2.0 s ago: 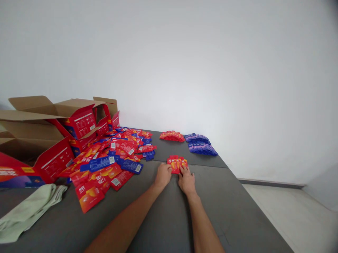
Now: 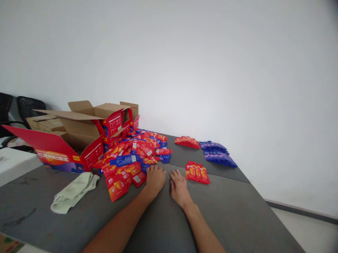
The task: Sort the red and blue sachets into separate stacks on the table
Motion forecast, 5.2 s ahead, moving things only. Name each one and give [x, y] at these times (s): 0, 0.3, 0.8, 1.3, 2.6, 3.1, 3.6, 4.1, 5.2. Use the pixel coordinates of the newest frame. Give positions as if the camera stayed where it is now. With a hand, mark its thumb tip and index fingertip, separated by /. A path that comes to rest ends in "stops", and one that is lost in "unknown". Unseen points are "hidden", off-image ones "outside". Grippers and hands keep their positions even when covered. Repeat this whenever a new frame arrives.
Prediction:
red sachet: hidden hidden [157, 165] [174, 180] [170, 177] [175, 172] [175, 169] [172, 167] [186, 170]
blue sachet: [145, 167] [145, 168] [155, 182] [153, 183] stops
left hand: [164, 172]/[161, 171] [157, 166]/[157, 160] [160, 168]/[164, 166] [170, 170]/[172, 172] [167, 169]/[166, 172] [171, 175]/[169, 174] [177, 183]/[179, 174] [171, 171]/[171, 171] [184, 175]/[187, 174]
right hand: [174, 182]/[170, 175] [175, 182]/[171, 174] [176, 179]/[173, 172] [181, 173]/[178, 175] [175, 176]/[175, 180] [178, 175]/[179, 176] [175, 177]/[173, 175] [177, 175]/[176, 182] [197, 181]/[195, 173]

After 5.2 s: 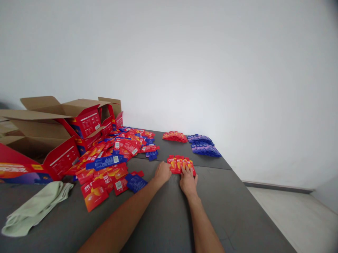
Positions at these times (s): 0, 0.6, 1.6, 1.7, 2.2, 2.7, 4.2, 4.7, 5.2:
red sachet: [150, 149] [150, 149] [151, 148] [150, 147] [151, 159] [160, 190] [153, 193] [154, 193] [151, 179]
left hand: [171, 170]/[173, 169] [179, 173]/[179, 169] [150, 154]/[150, 147] [150, 153]/[150, 147] [148, 155]/[150, 157] [163, 176]/[160, 179] [158, 169]/[153, 177] [157, 169]/[154, 176] [150, 163]/[149, 171]
right hand: [184, 175]/[182, 167] [185, 175]/[184, 167] [156, 153]/[155, 147] [156, 154]/[155, 147] [158, 157]/[158, 154] [165, 173]/[163, 178] [158, 179]/[157, 183] [160, 177]/[160, 182] [158, 180]/[159, 186]

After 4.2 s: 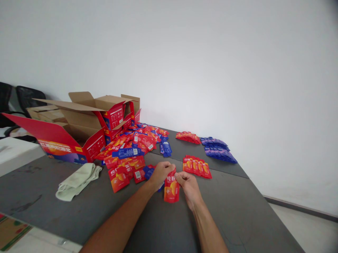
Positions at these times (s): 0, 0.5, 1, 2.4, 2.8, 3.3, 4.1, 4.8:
red sachet: [172, 186] [172, 186] [170, 174] [185, 162] [184, 162] stops
red sachet: [140, 175] [140, 175] [140, 175] [140, 175] [140, 175] [140, 175] [140, 175] [158, 170]
blue sachet: [151, 174] [151, 174] [151, 174] [151, 174] [151, 174] [151, 174] [157, 183] [162, 192]
left hand: [176, 165]/[171, 172] [176, 165]/[171, 171] [169, 159]/[167, 166] [185, 166]/[182, 162] [183, 166]/[182, 164] unknown
right hand: [176, 174]/[175, 178] [178, 173]/[177, 178] [176, 175]/[176, 182] [199, 175]/[200, 166] [195, 175]/[196, 167] [194, 175]/[195, 167] [166, 176]/[164, 171] [170, 180]/[165, 179]

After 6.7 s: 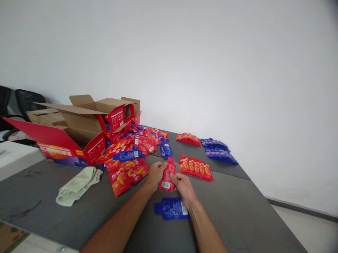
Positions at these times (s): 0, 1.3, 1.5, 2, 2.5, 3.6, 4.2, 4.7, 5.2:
red sachet: [169, 176] [173, 164] [175, 163] [180, 162] [182, 162] [179, 163] stops
red sachet: [138, 172] [138, 172] [138, 172] [138, 172] [138, 172] [136, 168] [160, 172] [168, 175] [171, 175]
left hand: [167, 162]/[165, 169] [174, 172]/[173, 171] [174, 170]/[172, 166] [177, 169]/[180, 166] [183, 172]/[184, 165] [150, 174]/[150, 169] [169, 181]/[175, 167] [159, 173]/[163, 163] [165, 165]/[164, 166]
right hand: [171, 175]/[172, 182] [177, 172]/[176, 177] [182, 172]/[181, 171] [190, 175]/[189, 169] [189, 175]/[189, 170] [161, 175]/[159, 169] [174, 178]/[171, 172] [172, 181]/[173, 171] [175, 174]/[174, 176]

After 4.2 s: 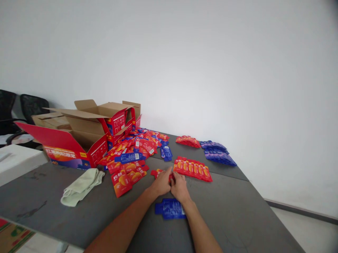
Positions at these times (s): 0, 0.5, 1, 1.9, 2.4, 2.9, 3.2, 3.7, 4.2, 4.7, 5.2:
red sachet: [160, 174] [168, 176] [171, 176] [168, 175] [172, 171] [194, 165] [204, 169] [205, 170] [205, 169] [206, 171] [206, 171]
red sachet: [137, 175] [137, 175] [137, 175] [137, 175] [137, 175] [137, 175] [137, 175] [137, 175] [137, 175] [137, 175] [161, 171]
left hand: [169, 182]/[175, 168] [159, 174]/[163, 165] [165, 167]/[164, 167] [167, 165]/[166, 168] [172, 169]/[171, 171] [195, 175]/[192, 165] [202, 176]/[203, 169] [204, 176]/[204, 174] [197, 175]/[197, 170] [159, 173]/[156, 168] [162, 174]/[162, 170]
right hand: [173, 179]/[171, 173] [172, 182]/[173, 172] [174, 175]/[174, 176] [172, 175]/[172, 181] [177, 173]/[174, 178] [198, 171]/[201, 165] [207, 178]/[210, 171] [211, 180]/[208, 173] [207, 181]/[204, 170] [176, 179]/[171, 168] [174, 183]/[169, 175]

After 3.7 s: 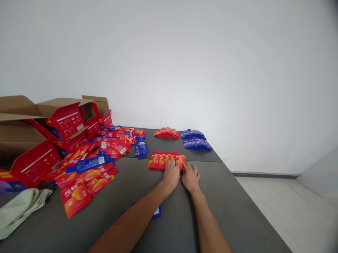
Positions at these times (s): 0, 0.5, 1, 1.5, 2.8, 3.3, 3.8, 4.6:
red sachet: [100, 183] [100, 183] [100, 183] [132, 171] [139, 164] [165, 157] [175, 159] [174, 160]
left hand: [178, 168]/[179, 165] [169, 168]/[170, 162] [126, 176]/[123, 170] [130, 175]/[131, 171] [142, 172]/[141, 164] [165, 166]/[164, 155] [173, 164]/[175, 161] [172, 169]/[173, 163]
right hand: [185, 170]/[183, 163] [180, 172]/[178, 161] [146, 177]/[141, 166] [144, 182]/[139, 174] [142, 171]/[142, 175] [180, 169]/[180, 160] [180, 173]/[181, 163] [179, 170]/[180, 162]

